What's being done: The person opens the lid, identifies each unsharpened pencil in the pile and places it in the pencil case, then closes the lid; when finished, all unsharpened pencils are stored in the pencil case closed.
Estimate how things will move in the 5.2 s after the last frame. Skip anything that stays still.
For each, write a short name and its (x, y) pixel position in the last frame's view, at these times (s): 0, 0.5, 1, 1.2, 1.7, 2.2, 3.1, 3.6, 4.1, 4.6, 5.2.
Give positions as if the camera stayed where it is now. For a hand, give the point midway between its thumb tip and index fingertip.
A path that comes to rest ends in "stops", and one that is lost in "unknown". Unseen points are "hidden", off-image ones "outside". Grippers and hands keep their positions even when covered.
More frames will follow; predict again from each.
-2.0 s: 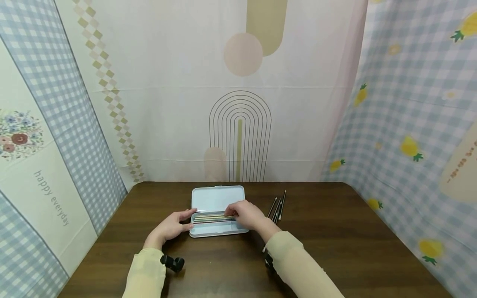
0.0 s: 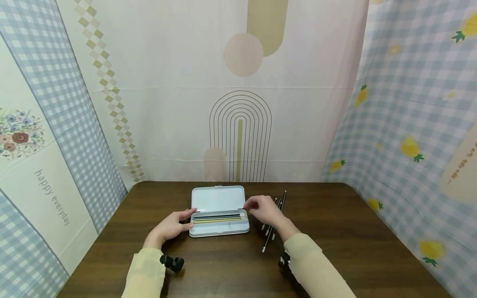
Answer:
right hand: (250, 209) (275, 208) (277, 208) (275, 209) (270, 214) (268, 215) (264, 218) (265, 218) (266, 215) stops

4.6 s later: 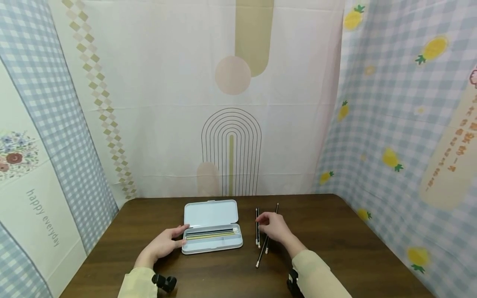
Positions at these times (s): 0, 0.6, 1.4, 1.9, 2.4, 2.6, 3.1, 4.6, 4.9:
dark unsharpened pencil: (258, 229) (258, 230) (260, 229) (260, 228) (260, 228) (260, 228) (259, 223) (218, 217) (215, 223)
right hand: (260, 225) (260, 226) (260, 225) (260, 226) (260, 226) (261, 225) (263, 222) (228, 221) (225, 223)

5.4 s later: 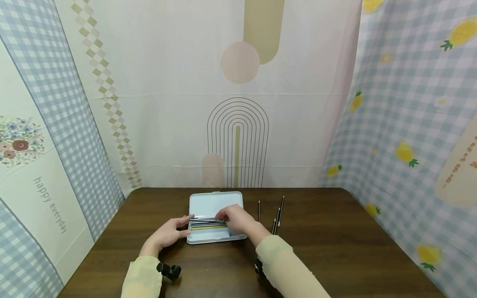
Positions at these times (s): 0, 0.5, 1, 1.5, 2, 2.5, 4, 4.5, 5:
pale blue pencil case: (217, 219) (217, 219) (217, 219) (217, 219) (217, 219) (217, 219) (224, 227) stops
left hand: (195, 223) (195, 223) (195, 224) (194, 220) (191, 209) (193, 205) (216, 231) (219, 232) (221, 233)
right hand: (225, 219) (228, 219) (233, 219) (238, 210) (244, 199) (245, 193) (239, 228) stops

